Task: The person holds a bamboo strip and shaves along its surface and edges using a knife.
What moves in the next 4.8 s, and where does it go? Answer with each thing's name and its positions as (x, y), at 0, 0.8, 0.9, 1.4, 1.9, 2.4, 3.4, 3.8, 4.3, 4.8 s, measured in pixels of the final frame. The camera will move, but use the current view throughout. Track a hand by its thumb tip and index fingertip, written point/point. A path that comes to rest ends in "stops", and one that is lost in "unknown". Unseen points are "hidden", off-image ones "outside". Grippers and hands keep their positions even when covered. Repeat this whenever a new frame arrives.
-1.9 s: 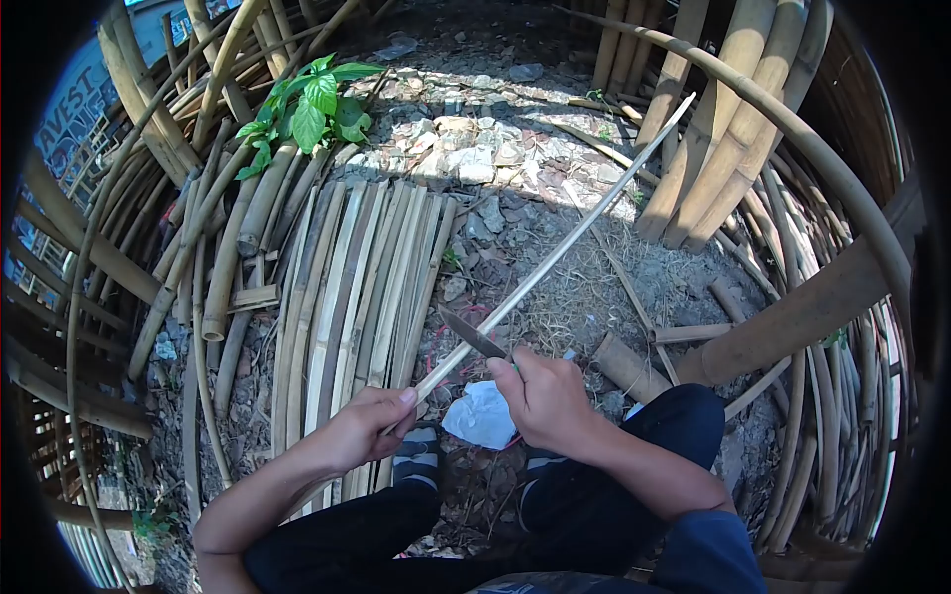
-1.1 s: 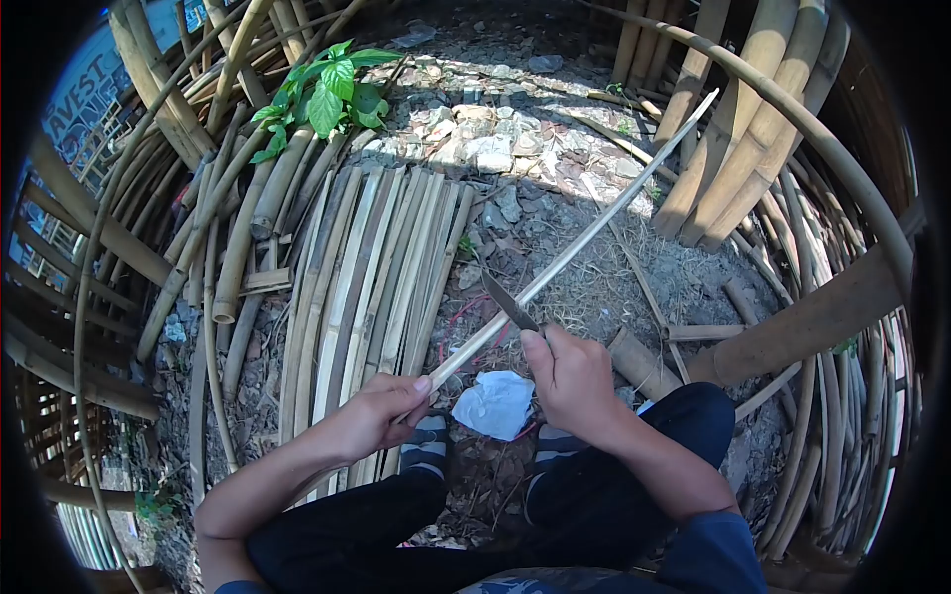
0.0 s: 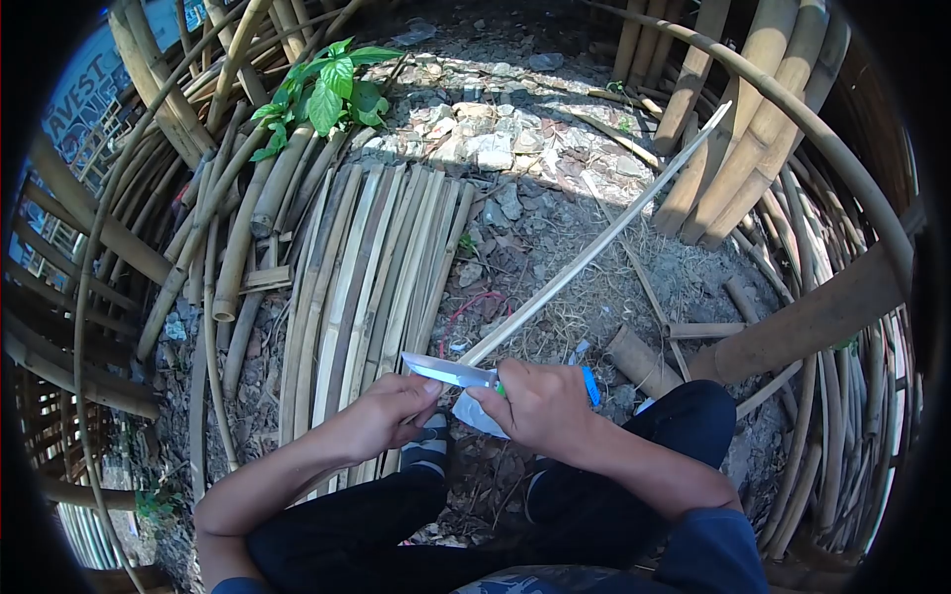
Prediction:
long pale bamboo strip: (550, 291) (541, 281) (540, 282) (551, 283) (546, 260) (555, 267) (578, 255) (575, 255) (571, 259) (578, 263)
knife with green handle: (475, 379) (556, 304) (560, 303) (523, 339) (578, 281) (530, 316) (647, 219) (613, 260) (634, 238) (681, 206)
left hand: (437, 380)/(417, 423) (422, 378)/(403, 426) (421, 381)/(404, 428) (420, 390)/(398, 437) (405, 384)/(386, 430) (405, 392)/(385, 439) (404, 401)/(383, 446) (404, 400)/(382, 444) (404, 397)/(382, 445) (409, 403)/(388, 448)
right hand: (471, 393)/(510, 389) (550, 320)/(578, 339) (558, 317)/(586, 337) (528, 351)/(557, 365) (581, 281)/(614, 289) (540, 319)/(566, 332) (648, 230)/(661, 254) (628, 258)/(646, 270) (638, 247)/(655, 269) (686, 217)/(691, 247)

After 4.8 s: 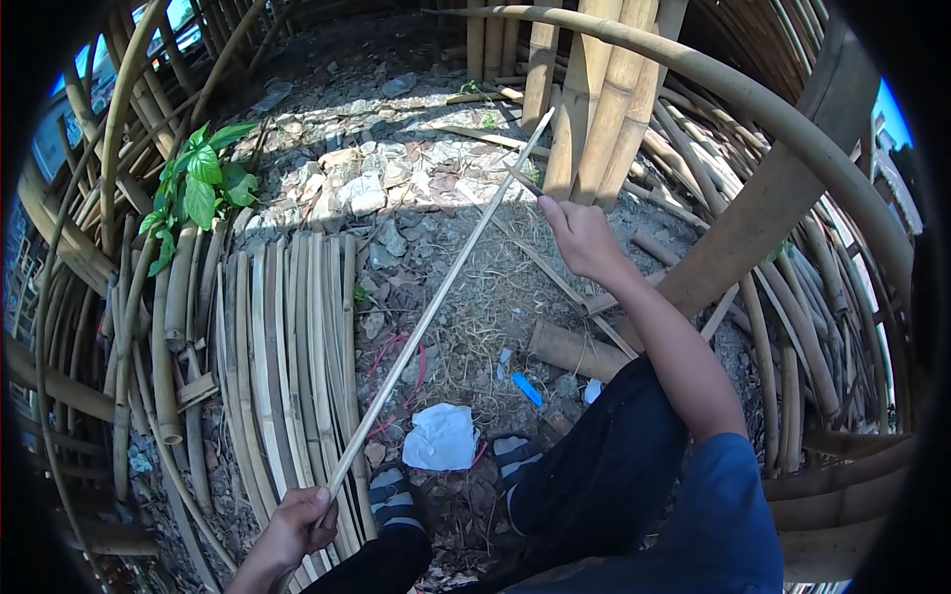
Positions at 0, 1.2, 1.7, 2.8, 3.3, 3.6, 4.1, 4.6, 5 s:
long pale bamboo strip: (438, 296) (449, 319) (428, 328) (368, 318) (367, 325) (382, 329) (379, 326) (383, 326) (372, 327)
knife with green handle: (536, 192) (535, 217) (589, 231) (382, 348) (371, 374) (360, 455) (362, 448) (369, 442) (383, 422)
left hand: (324, 485)/(325, 528) (295, 552)/(292, 583) (285, 566)/(290, 588) (317, 455)/(313, 478) (315, 456)/(313, 482) (323, 462)/(318, 480) (322, 459)/(322, 464) (325, 458)/(325, 461) (317, 454)/(317, 475)
right hand: (542, 202)/(563, 228) (543, 212)/(566, 226) (586, 227)/(604, 243) (378, 371)/(418, 391) (376, 390)/(414, 407) (361, 466)/(400, 466) (362, 464)/(404, 452) (369, 457)/(410, 442) (382, 436)/(426, 424)

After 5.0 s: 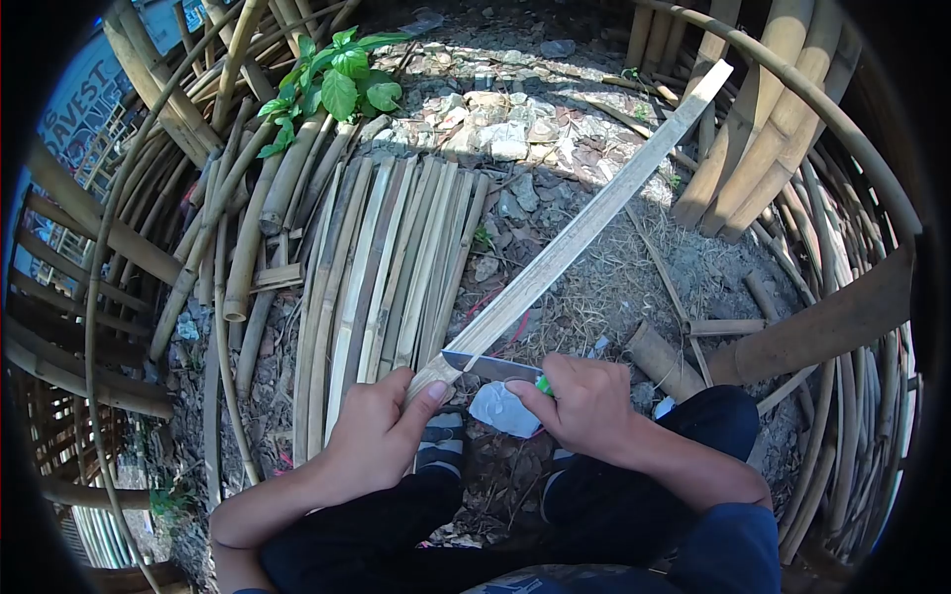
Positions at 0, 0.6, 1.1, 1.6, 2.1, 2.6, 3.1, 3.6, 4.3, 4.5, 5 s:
long pale bamboo strip: (542, 273) (562, 281) (560, 276) (551, 274) (566, 267) (578, 255) (584, 254) (582, 249) (566, 276) (577, 267) (596, 265)
knife with green handle: (517, 373) (487, 392) (508, 380) (555, 320) (531, 354) (601, 286) (664, 201) (735, 204) (532, 342) (585, 288) (674, 212)
left hand: (437, 386)/(420, 406) (445, 401)/(422, 427) (434, 400)/(423, 428) (428, 399)/(415, 433) (427, 404)/(419, 436) (425, 405)/(415, 439) (417, 411)/(404, 443) (413, 402)/(401, 441) (436, 394)/(412, 442) (431, 396)/(408, 442) (427, 409)/(407, 451)
right hand: (513, 387)/(557, 387) (485, 410)/(524, 408) (506, 402)/(539, 401) (555, 337)/(588, 349) (542, 361)/(572, 371) (601, 302)/(627, 313) (674, 210)/(686, 246) (738, 207)/(721, 252) (535, 360)/(561, 371) (587, 306)/(601, 332) (677, 227)/(681, 266)

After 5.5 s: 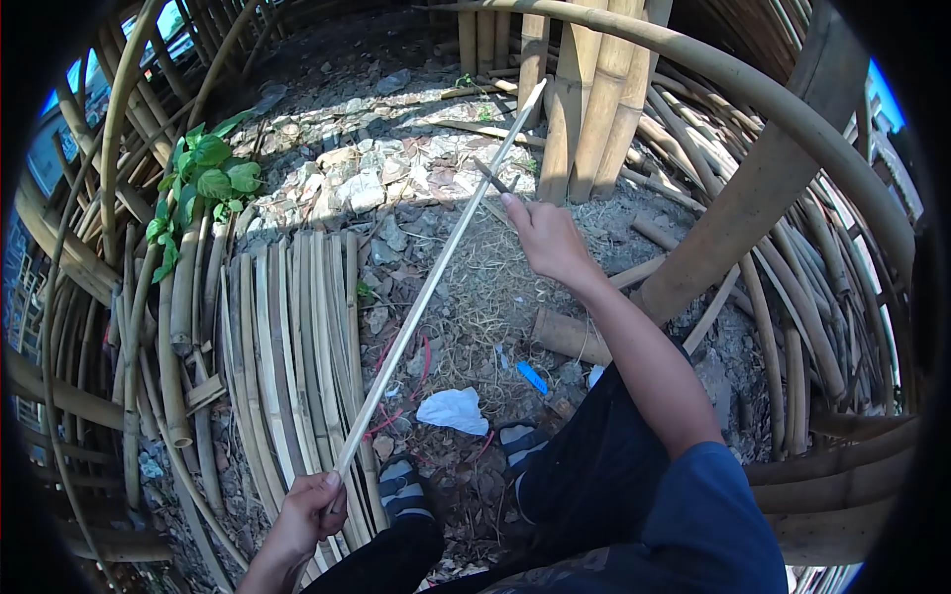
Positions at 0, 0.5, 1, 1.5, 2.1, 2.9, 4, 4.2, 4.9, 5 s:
long pale bamboo strip: (431, 284) (424, 274) (431, 272) (387, 317) (381, 332) (395, 339) (389, 330) (392, 331) (405, 326) (399, 323)
knife with green handle: (501, 187) (533, 184) (554, 140) (409, 315) (388, 357) (369, 435) (378, 398) (382, 375) (379, 419) (379, 398)
left hand: (331, 467)/(333, 511) (323, 472)/(327, 515) (328, 471)/(330, 514) (328, 438)/(328, 482) (330, 429)/(333, 476) (342, 435)/(340, 477) stops
right hand: (506, 200)/(526, 234) (537, 188)/(546, 233) (560, 150)/(568, 194) (417, 329)/(451, 353) (388, 371)/(425, 387) (372, 450)/(409, 447) (381, 408)/(419, 417) (388, 393)/(425, 403) (386, 422)/(423, 431) (386, 409)/(424, 418)

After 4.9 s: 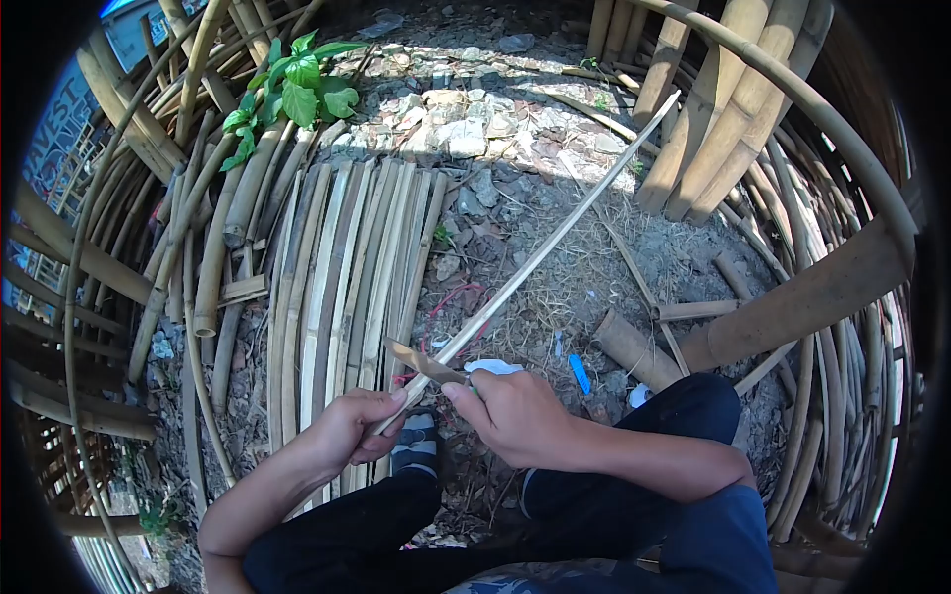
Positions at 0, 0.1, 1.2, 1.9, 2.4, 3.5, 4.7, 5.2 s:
long pale bamboo strip: (508, 288) (502, 282) (507, 273) (513, 267) (511, 263) (525, 261) (558, 259) (561, 245)
knife with green handle: (447, 376) (455, 354) (468, 343) (535, 264) (498, 323) (534, 283) (653, 181) (631, 200)
left hand: (400, 387)/(383, 432) (395, 385)/(381, 431) (391, 390)/(372, 437) (386, 394)/(367, 439) (380, 394)/(365, 446) (380, 403)/(363, 450) (391, 411)/(372, 454) (389, 410)/(372, 455)
right hand: (457, 383)/(488, 401) (462, 369)/(493, 388) (479, 356)/(507, 384) (544, 279)/(562, 315) (505, 338)/(536, 355) (544, 298)/(563, 329) (659, 189)/(663, 230) (637, 207)/(648, 247)

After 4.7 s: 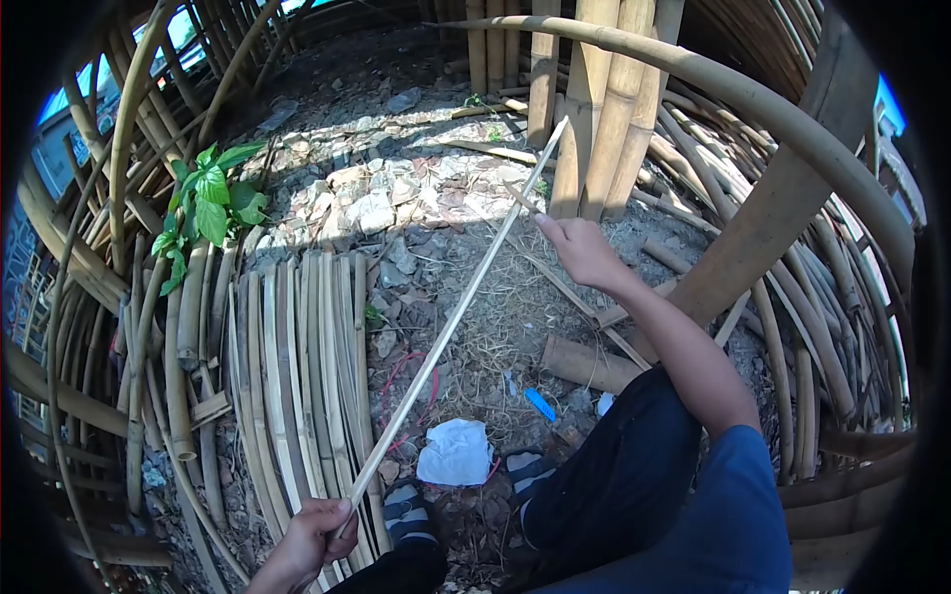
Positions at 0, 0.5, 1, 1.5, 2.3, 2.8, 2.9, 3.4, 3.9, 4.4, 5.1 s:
long pale bamboo strip: (453, 319) (453, 305) (453, 302) (447, 307) (411, 352) (403, 358) (409, 357) (407, 360) (407, 357) stops
knife with green handle: (532, 208) (514, 236) (529, 216) (517, 219) (397, 452) (415, 388) (415, 394) (414, 399) (411, 416) (396, 459) (417, 426)
left hand: (345, 494)/(341, 535) (343, 494)/(341, 535) (340, 493)/(339, 536) (343, 488)/(343, 529) (353, 477)/(357, 501) (349, 482)/(352, 500) (352, 482)/(355, 496) (348, 485)/(352, 493) (348, 486)/(351, 501) stops
right hand: (538, 215)/(559, 251) (519, 242)/(547, 273) (531, 232)/(559, 264) (523, 228)/(551, 252) (398, 471)/(433, 469) (416, 407)/(448, 425) (419, 415)/(451, 431) (413, 423)/(453, 434) (410, 437)/(447, 445) (396, 475)/(438, 476) (416, 450)/(451, 441)

